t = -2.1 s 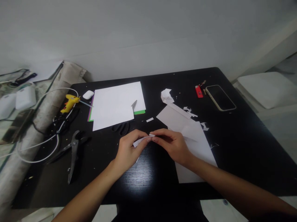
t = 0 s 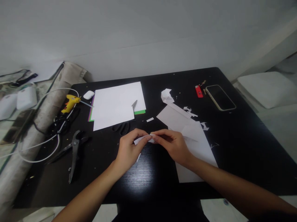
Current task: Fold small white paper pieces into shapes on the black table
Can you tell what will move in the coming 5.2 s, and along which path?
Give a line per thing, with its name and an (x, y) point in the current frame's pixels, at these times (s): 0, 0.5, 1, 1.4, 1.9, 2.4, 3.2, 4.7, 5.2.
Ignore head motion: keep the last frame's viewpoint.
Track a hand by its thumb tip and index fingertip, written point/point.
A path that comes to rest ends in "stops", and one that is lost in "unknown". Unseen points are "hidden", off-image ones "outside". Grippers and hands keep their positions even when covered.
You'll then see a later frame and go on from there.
small folded white paper strip: (146, 138) (145, 138) (146, 140) (146, 140) (147, 140) (146, 140) (148, 145) (151, 137) (150, 128)

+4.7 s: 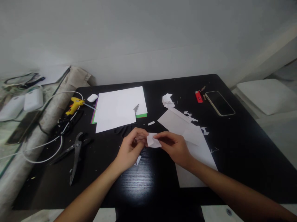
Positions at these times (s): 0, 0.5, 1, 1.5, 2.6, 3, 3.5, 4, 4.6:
small folded white paper strip: (153, 141) (151, 131) (151, 132) (150, 130) (147, 130) (152, 136) (151, 143) (152, 139) (150, 138)
left hand: (148, 139)/(148, 136) (150, 135)/(148, 138) (150, 136)/(147, 137) (151, 136)/(148, 136) (146, 134)/(146, 138) (152, 142)/(151, 136) (150, 143)/(152, 140) (149, 142)/(152, 142) (151, 143)/(152, 136)
right hand: (154, 142)/(154, 138) (154, 139)/(154, 138) (154, 139)/(156, 133) (153, 142)/(154, 135) (154, 139)/(155, 134) (156, 140)/(156, 130) (156, 143)/(156, 134) (155, 143)/(152, 139) (155, 142)/(154, 134)

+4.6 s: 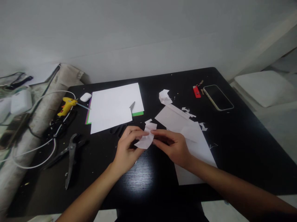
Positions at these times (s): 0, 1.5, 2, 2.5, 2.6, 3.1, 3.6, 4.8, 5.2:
small folded white paper strip: (147, 137) (145, 130) (149, 143) (148, 149) (150, 150) (150, 149) (148, 150) (145, 136) (148, 143)
left hand: (148, 142)/(149, 135) (149, 139)/(146, 138) (145, 140)/(149, 141) (145, 140)/(150, 140) (147, 142)/(149, 139) (145, 138)/(146, 136) (145, 137)/(144, 138) (148, 141)/(144, 131) (149, 142)/(147, 141)
right hand: (152, 141)/(151, 133) (150, 144)/(153, 135) (152, 141)/(153, 135) (153, 140)/(154, 136) (152, 140)/(154, 138) (151, 139)/(153, 138) (155, 142)/(150, 142) (154, 137)/(154, 134) (153, 139)/(152, 134)

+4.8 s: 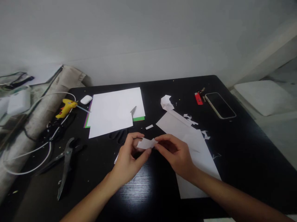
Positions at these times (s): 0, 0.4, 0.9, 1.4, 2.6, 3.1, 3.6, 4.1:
small folded white paper strip: (147, 144) (150, 150) (149, 152) (154, 150) (151, 154) stops
left hand: (149, 149)/(145, 138) (150, 149)/(148, 149) (146, 141)/(148, 148) (148, 148)/(150, 147) (145, 149)/(149, 147) (149, 148)/(149, 146) (149, 150)/(150, 148) (148, 150)/(150, 148)
right hand: (156, 145)/(155, 141) (155, 146)/(154, 141) (156, 147)/(151, 143) (153, 149)/(153, 146) (151, 151)/(152, 144) (152, 150)/(152, 145) (152, 150)/(153, 147) (151, 149)/(152, 147)

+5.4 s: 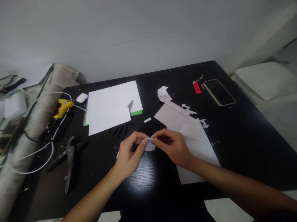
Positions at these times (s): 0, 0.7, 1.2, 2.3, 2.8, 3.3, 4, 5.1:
small folded white paper strip: (150, 144) (149, 144) (149, 145) (151, 141) (149, 142) (149, 139) (143, 133) (147, 128)
left hand: (147, 140)/(149, 141) (146, 139)/(148, 140) (149, 140)/(150, 141) (146, 139)/(147, 131) (144, 139)/(146, 137) (147, 141)/(146, 138) (142, 135)/(144, 133) (122, 130)/(118, 126)
right hand: (150, 140)/(151, 140) (151, 136)/(150, 139) (151, 137)/(151, 140) (153, 133)/(153, 132) (152, 143)/(150, 134) (151, 142)/(150, 134) (150, 139)/(150, 133) (153, 130)/(150, 131)

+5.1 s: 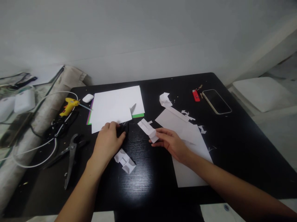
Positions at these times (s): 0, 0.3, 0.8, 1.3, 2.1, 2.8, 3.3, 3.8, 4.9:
small folded white paper strip: (148, 130) (151, 128) (157, 121) (162, 121) (158, 125) (158, 123) (158, 124) (161, 130) (150, 140)
black-handled scissors: (125, 124) (125, 122) (133, 117) (139, 130) (143, 137) (144, 136) (143, 135) (141, 132) (134, 125)
left hand: (124, 131)/(120, 127) (123, 131)/(119, 130) (139, 137)/(134, 133) (131, 141)/(125, 145) (133, 148)/(128, 151) (135, 147)/(129, 152) (135, 145)/(127, 151) (136, 142)/(127, 149) (148, 143)/(147, 132)
right hand: (154, 132)/(151, 133) (156, 132)/(156, 129) (163, 127)/(160, 123) (163, 123)/(168, 121) (161, 126)/(166, 123) (161, 127)/(166, 123) (160, 126)/(166, 123) (160, 127)/(165, 123) (152, 138)/(152, 136)

